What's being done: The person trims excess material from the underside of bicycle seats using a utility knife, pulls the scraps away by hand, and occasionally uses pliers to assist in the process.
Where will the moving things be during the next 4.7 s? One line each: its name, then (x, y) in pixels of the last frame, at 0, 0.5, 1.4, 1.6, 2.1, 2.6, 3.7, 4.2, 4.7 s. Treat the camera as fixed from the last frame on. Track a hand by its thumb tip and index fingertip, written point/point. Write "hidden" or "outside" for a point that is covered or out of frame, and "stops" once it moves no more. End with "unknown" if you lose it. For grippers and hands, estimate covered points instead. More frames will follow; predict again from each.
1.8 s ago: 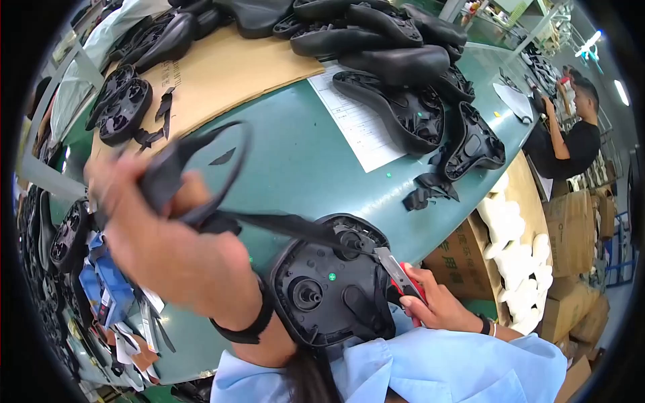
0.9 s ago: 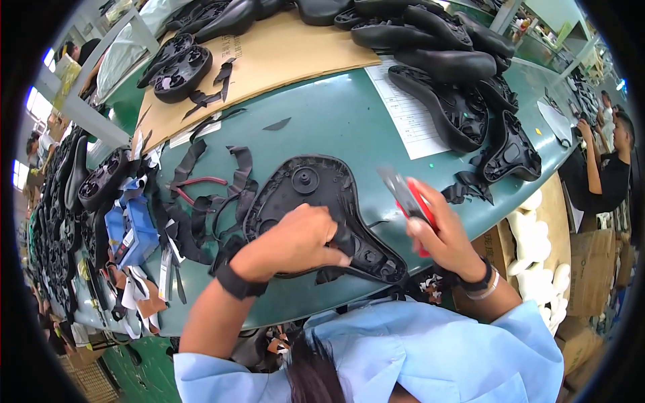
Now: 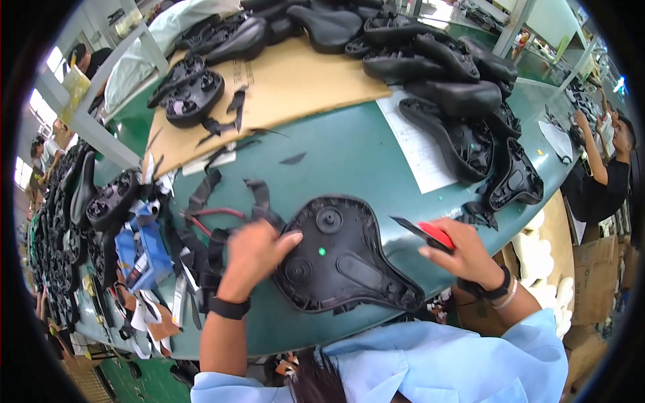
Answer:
red utility knife: (427, 234) (345, 61) (324, 231) (372, 291) (394, 232) (416, 282) (392, 270) (386, 252) (385, 236)
black bicycle seat: (338, 257) (114, 125) (114, 125) (114, 125) (114, 125) hidden hidden hidden hidden
black bicycle seat: (328, 28) (324, 23) (285, 134) (313, 227) (329, 253) (316, 287) (329, 287) (331, 278) (328, 267)
black cover scrap strip: hidden hidden hidden hidden hidden hidden (304, 241) (308, 220) (312, 226)
left hand: (294, 227)/(270, 239) (273, 179)/(275, 176) (260, 177)/(282, 177) (265, 185)/(291, 188) (302, 198)/(292, 215) (269, 244)/(267, 256) (280, 229)/(300, 250) (324, 235)/(315, 243) (333, 242)/(315, 236)
right hand: (422, 255)/(426, 227) (332, 63)/(337, 53) (346, 200)/(327, 182) (391, 277)/(363, 278) (413, 242)/(381, 233) (408, 298)/(413, 257) (404, 289)/(391, 256) (398, 271)/(386, 239) (393, 249)/(383, 220)

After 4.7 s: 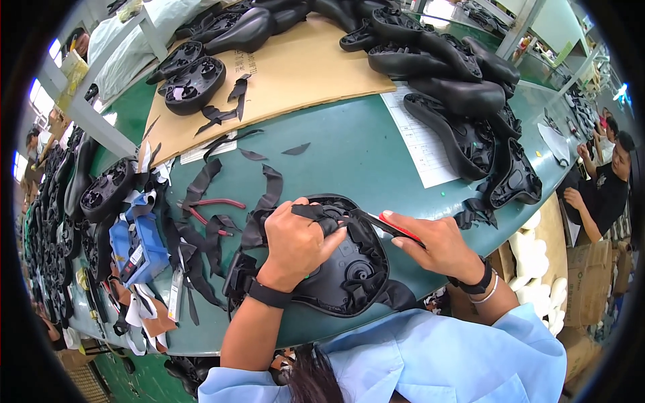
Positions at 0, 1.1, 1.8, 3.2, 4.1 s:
red utility knife: (391, 228) (416, 244) (431, 277) (402, 229) (433, 249)
black bicycle seat: (333, 257) (365, 285) (365, 285) (365, 285) hidden
black bicycle seat: (408, 60) (408, 60) (408, 60) (341, 261) (329, 284)
black cover scrap strip: (317, 215) (185, 315) (188, 219) hidden hidden
left hand: (338, 232)/(321, 225) (112, 303)/(140, 323) (144, 205)/(147, 193) (318, 215)/(316, 218) (292, 240)/(285, 253)
right hand: (398, 240)/(390, 211) (443, 258)/(418, 236) (433, 303)/(434, 268) (407, 253)/(394, 223) (411, 280)/(422, 235)

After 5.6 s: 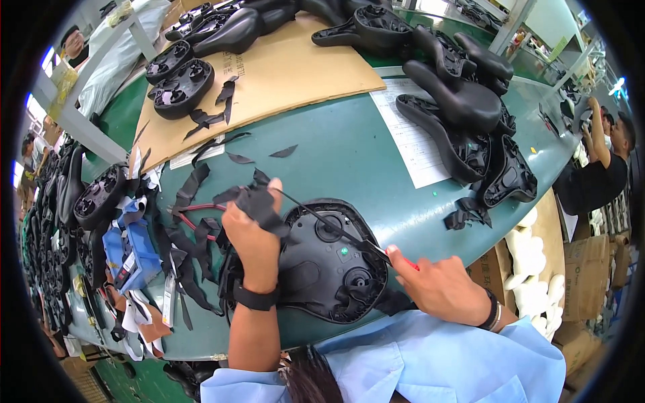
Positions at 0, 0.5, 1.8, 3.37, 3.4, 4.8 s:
red utility knife: (393, 259) (399, 205) (427, 209) (406, 216) (409, 216) (417, 252)
black bicycle seat: (322, 262) (359, 274) (372, 273) (130, 85) (130, 85) hidden
black bicycle seat: (381, 28) (381, 28) (381, 28) (336, 242) (337, 242) (353, 288)
black cover scrap strip: (260, 207) (224, 336) (278, 192) hidden hidden hidden
left hand: (286, 192)/(281, 206) (188, 335)/(236, 336) (320, 240)/(293, 245) (309, 202)/(297, 207) (311, 202)/(300, 206) (354, 304)/(343, 298)
right hand: (407, 275)/(394, 246) (413, 217)/(384, 210) (422, 230)/(426, 207) (423, 228)/(394, 217) (426, 228)/(395, 219) (421, 272)/(412, 230)

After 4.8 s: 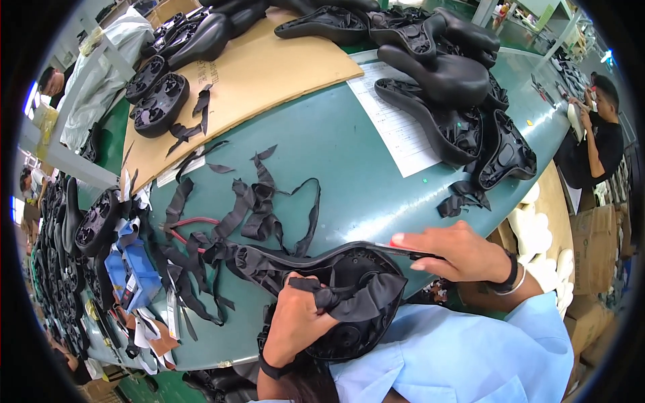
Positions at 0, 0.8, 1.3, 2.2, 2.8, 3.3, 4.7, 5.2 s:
red utility knife: (405, 251) (399, 263) (365, 203) (398, 201) (366, 222) (405, 242) (397, 142) (358, 36)
black bicycle seat: (338, 294) (337, 285) (318, 238) (330, 279) (330, 279) (330, 279) (303, 264) (160, 65)
black cover scrap strip: (348, 296) (330, 231) (310, 184) (163, 298) (269, 185) hidden hidden hidden
left hand: (347, 307)/(335, 300) (314, 225)/(335, 259) (310, 194)/(296, 185) (139, 301)/(186, 303) (291, 187)/(298, 190) (273, 293)/(245, 286) (254, 271)/(253, 273) (313, 183)/(306, 175)
right hand: (412, 271)/(396, 229) (412, 289)/(401, 253) (385, 237)/(375, 200) (418, 214)/(386, 204) (399, 235)/(370, 218) (425, 263)/(409, 228) (390, 167)/(404, 141) (347, 36)/(354, 32)

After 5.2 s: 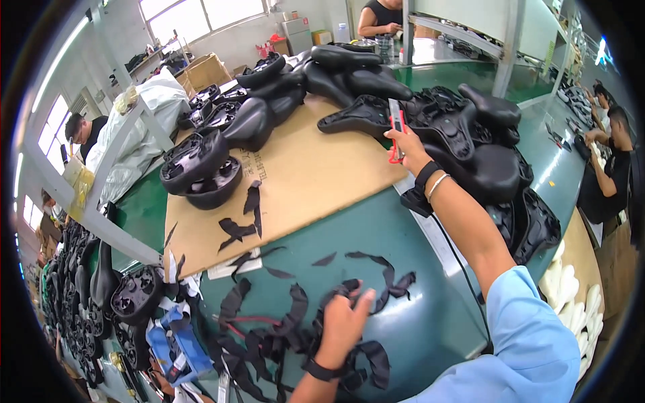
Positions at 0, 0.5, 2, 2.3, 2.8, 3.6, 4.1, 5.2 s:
red utility knife: (396, 131) (399, 167) (431, 291) (398, 338) (427, 349) (432, 335) (432, 340) (473, 278)
black bicycle seat: (361, 118) (353, 134) (357, 378) (378, 388) (378, 380) (365, 356) (389, 378) (388, 378)
black cover scrap strip: hidden hidden hidden (372, 342) (348, 350) (298, 324) (252, 398) hidden
left hand: (369, 290)/(360, 279) (358, 279)/(343, 266) (303, 371)/(297, 369) (387, 348)/(376, 349) (379, 348)/(386, 345) (313, 317)/(318, 310) outside/(235, 400) (356, 341)/(326, 349)
right hand: (386, 133)/(391, 126) (392, 166)/(391, 164) (419, 325)/(416, 296) (409, 361)/(406, 321) (440, 364)/(427, 345) (452, 340)/(434, 326) (461, 346)/(438, 333) (460, 296)/(468, 275)

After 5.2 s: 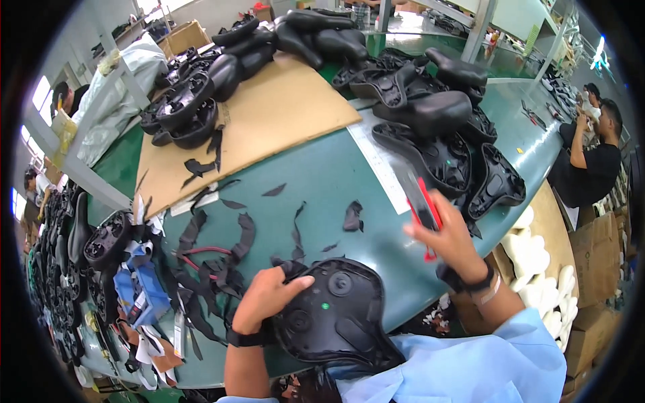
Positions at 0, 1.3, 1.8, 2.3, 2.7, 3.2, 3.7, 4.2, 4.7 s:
red utility knife: (421, 210) (394, 235) (396, 259) (408, 268) (377, 223) (400, 275) (400, 271) (392, 262) (357, 244)
black bicycle seat: (335, 314) (121, 171) (121, 171) (121, 171) (121, 171) hidden hidden hidden hidden
black bicycle seat: (385, 85) (328, 287) (323, 289) (322, 314) (337, 316) (340, 304) (347, 300) (347, 298) (364, 299)
black cover scrap strip: hidden hidden hidden hidden (265, 298) (320, 271) (327, 265) (331, 268) (301, 304)
left hand: (303, 272)/(274, 283) (274, 252)/(282, 253) (303, 241)/(295, 253) (277, 281)/(274, 285) (304, 304)/(286, 289) (327, 268)/(331, 285) (373, 288)/(363, 282) (345, 274)/(330, 272) (273, 288)/(302, 273)
right hand: (408, 226)/(418, 207) (397, 237)/(390, 224) (413, 271)/(383, 260) (395, 297)/(401, 255) (370, 256)/(366, 219) (412, 300)/(395, 271) (409, 289)/(397, 259) (405, 286)/(387, 258) (389, 246)/(361, 239)

